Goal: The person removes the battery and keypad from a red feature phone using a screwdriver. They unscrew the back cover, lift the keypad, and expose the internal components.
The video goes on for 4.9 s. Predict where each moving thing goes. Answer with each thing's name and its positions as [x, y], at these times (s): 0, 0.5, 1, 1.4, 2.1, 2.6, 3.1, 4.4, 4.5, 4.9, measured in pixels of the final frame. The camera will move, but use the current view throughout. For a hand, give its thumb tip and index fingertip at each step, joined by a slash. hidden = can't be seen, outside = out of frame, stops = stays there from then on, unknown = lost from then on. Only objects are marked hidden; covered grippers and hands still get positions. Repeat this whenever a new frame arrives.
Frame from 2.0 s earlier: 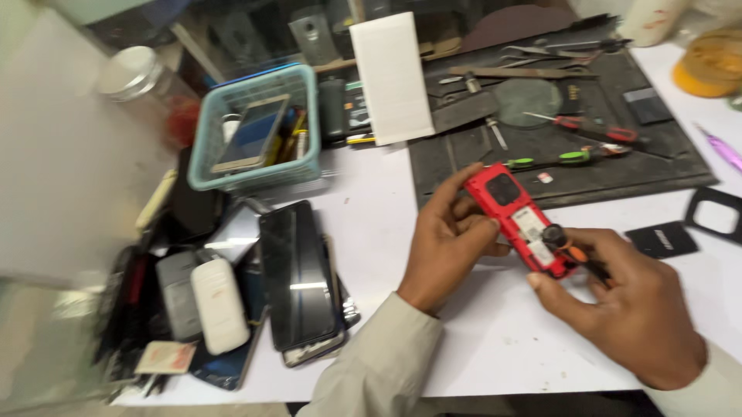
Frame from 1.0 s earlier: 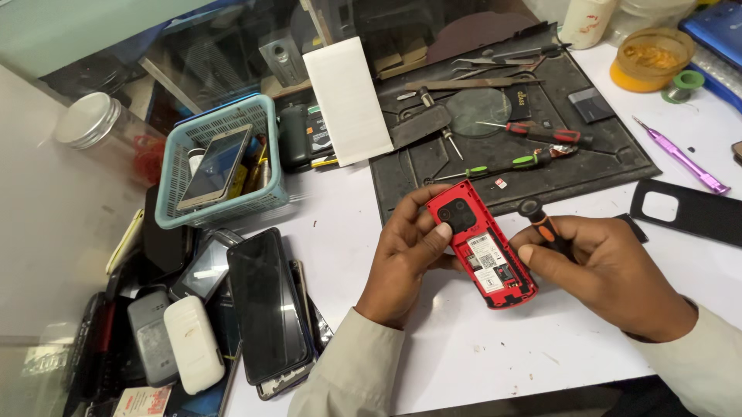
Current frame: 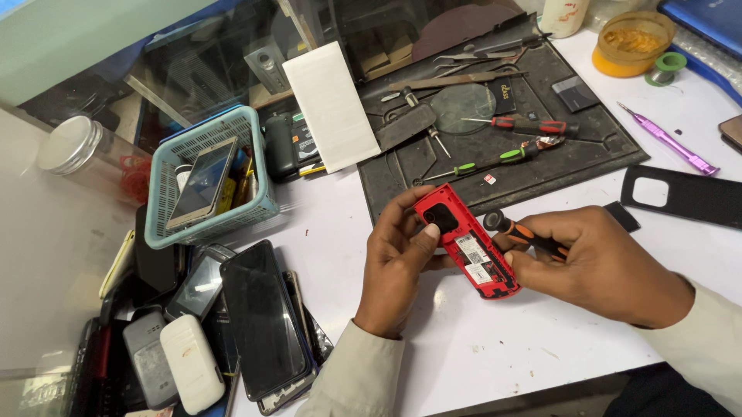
red feature phone: [466, 241] [447, 245] [447, 243] [467, 259] [460, 244] [485, 239] [478, 234] [441, 238] stops
orange and black screwdriver: [527, 236] [486, 259] [493, 247] [585, 209] [625, 204] [657, 203] [655, 202] [575, 278] stops
left hand: [435, 227]/[433, 189] [462, 235]/[426, 189] [456, 231]/[426, 182] [464, 246]/[448, 184] [484, 254]/[453, 199] [490, 271]/[473, 208] [509, 256]/[462, 218] [392, 187]/[450, 196] stops
right hand: [507, 266]/[499, 250] [477, 287]/[471, 254] [480, 274]/[484, 263] [571, 212]/[546, 220] [606, 206]/[580, 207] [645, 205]/[626, 209] [629, 200]/[624, 201] [553, 293]/[549, 264] [556, 291]/[546, 274] [561, 300]/[548, 292]

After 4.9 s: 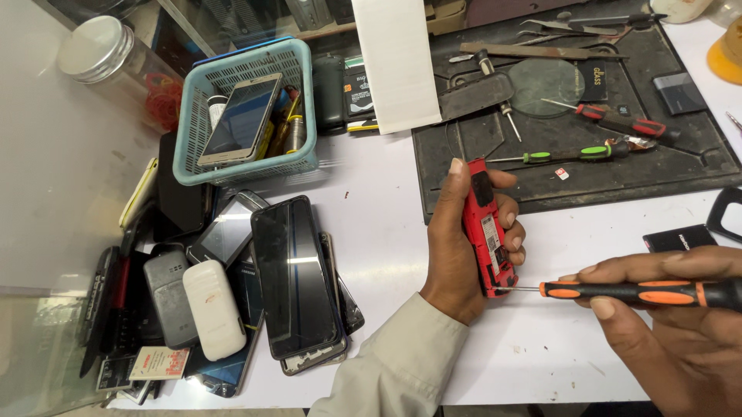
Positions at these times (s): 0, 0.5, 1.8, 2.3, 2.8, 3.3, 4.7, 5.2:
red feature phone: [487, 228] [486, 229] [503, 244] [503, 226] [580, 272] [587, 240] [567, 240] [562, 222]
orange and black screwdriver: [623, 293] [617, 284] [666, 324] [624, 277] [712, 253] [679, 271] [729, 275] [698, 287]
left hand: [451, 163]/[506, 186] [454, 164]/[506, 189] [439, 167]/[553, 191] [466, 169]/[503, 164] [563, 248]/[574, 256] [571, 253]/[590, 240] [558, 229]/[576, 262] [551, 230]/[562, 247]
right hand: [595, 311]/[584, 300] [634, 284]/[632, 273] [706, 325]/[702, 318] [598, 299]/[590, 275] [648, 258]/[630, 226] [605, 258]/[615, 223] outside [727, 309]/[718, 283]

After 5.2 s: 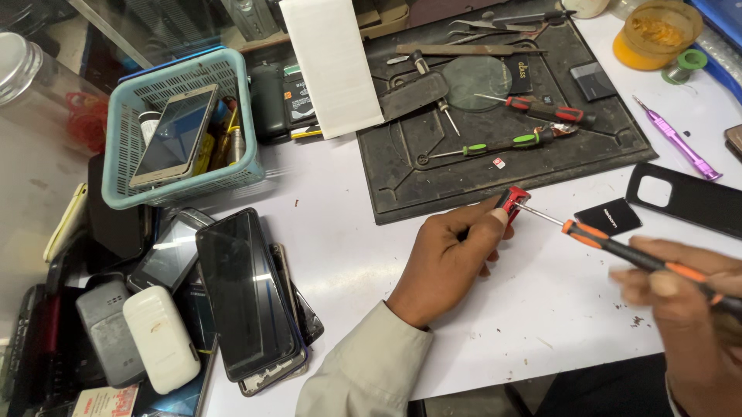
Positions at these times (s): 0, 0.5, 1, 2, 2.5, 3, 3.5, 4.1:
red feature phone: [508, 208] [508, 215] [502, 220] [495, 226] [494, 225] [492, 227] [501, 222] [503, 219]
orange and black screwdriver: [632, 255] [569, 264] [586, 278] [573, 275] [568, 269] [569, 272] [577, 275] [580, 273]
left hand: [498, 217]/[511, 232] [500, 230]/[504, 202] [500, 234]/[505, 221] [502, 240]/[496, 205] [501, 241]/[495, 208] [502, 243]/[497, 208] [503, 237]/[502, 209] [496, 235]/[499, 245]
right hand: [656, 272]/[648, 249] [592, 276]/[568, 287] [576, 293]/[581, 269] [577, 286]/[571, 288] [582, 282]/[572, 278] [583, 282]/[579, 287] [582, 280]/[578, 281] [577, 277]/[581, 272]

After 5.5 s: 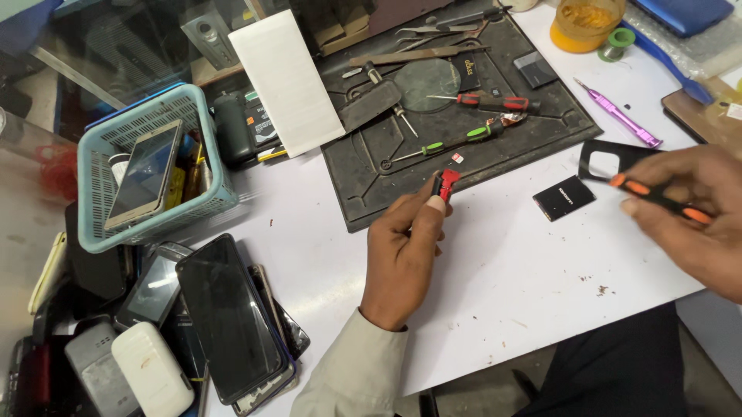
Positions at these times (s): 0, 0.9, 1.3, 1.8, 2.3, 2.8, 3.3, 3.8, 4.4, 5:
red feature phone: [443, 189] [435, 178] [455, 192] [453, 209] [461, 211] [466, 214] [473, 210] [481, 204] [476, 206] [464, 197]
orange and black screwdriver: [649, 195] [567, 237] [557, 228] [507, 204] [489, 194] [501, 182] [520, 168] [521, 169] [541, 177] [529, 177]
black phone battery with white lettering: [563, 198] [566, 228] [579, 223] [599, 214] stops
left hand: [437, 204]/[444, 177] [432, 194]/[435, 169] [450, 211]/[449, 181] [459, 221]/[450, 182] [468, 226]/[461, 189] [455, 219]/[457, 188] [470, 233]/[464, 204] [464, 229]/[466, 200] [477, 244]/[450, 192] [453, 227]/[409, 166]
right hand: [631, 201]/[644, 169] [565, 261]/[562, 205] [532, 245]/[535, 228] [491, 218]/[488, 195] [485, 215]/[468, 198] [494, 202]/[475, 193] [514, 185]/[493, 185] [509, 191]/[496, 185] [540, 204]/[508, 160] [521, 189]/[500, 170]

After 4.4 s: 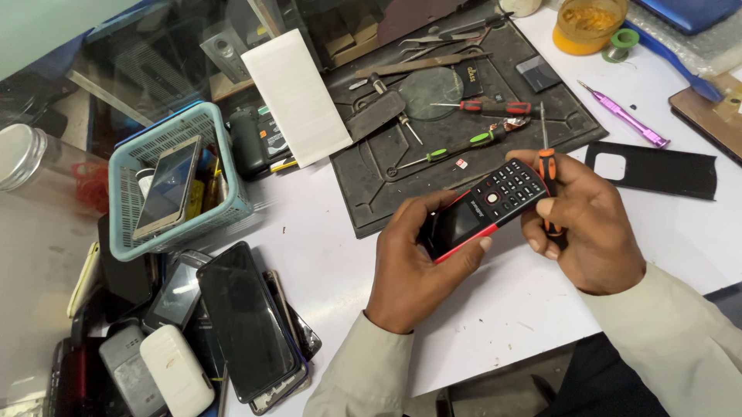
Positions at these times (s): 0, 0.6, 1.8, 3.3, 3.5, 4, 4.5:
red feature phone: [482, 210] [470, 201] [451, 192] [447, 209] [456, 212] [475, 202] [456, 200]
orange and black screwdriver: [547, 180] [535, 179] [530, 193] [497, 178] [494, 208] [534, 206] [525, 185]
left hand: [483, 247]/[456, 197] [459, 231]/[415, 172] [433, 209]/[402, 175] [410, 192]/[396, 171] [425, 195]/[405, 170] [440, 208]/[418, 153] [424, 205]/[401, 161]
right hand: [546, 206]/[515, 163] [527, 192]/[507, 173] [519, 203]/[509, 218] [505, 189]/[489, 188] [502, 221]/[484, 218] [505, 244]/[503, 196] [546, 187]/[546, 178]

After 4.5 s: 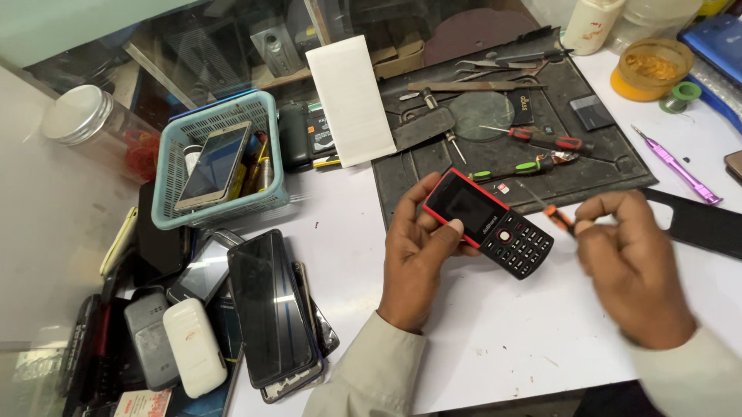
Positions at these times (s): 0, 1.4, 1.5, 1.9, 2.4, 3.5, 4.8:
red feature phone: [488, 224] [509, 234] [510, 233] [511, 234] [518, 241] [509, 240] [526, 253]
orange and black screwdriver: [560, 220] [613, 198] stops
left hand: [456, 223]/[438, 177] [474, 230]/[449, 167] [476, 228]/[453, 168] [484, 244]/[461, 180] [493, 274]/[505, 239] [509, 282]/[506, 242] [503, 246]/[478, 195]
right hand: [580, 226]/[580, 217] [532, 285]/[561, 222] [531, 283]/[566, 222] [525, 288]/[540, 227] [532, 225]/[507, 230] [529, 230]/[507, 241] [537, 223]/[492, 250]

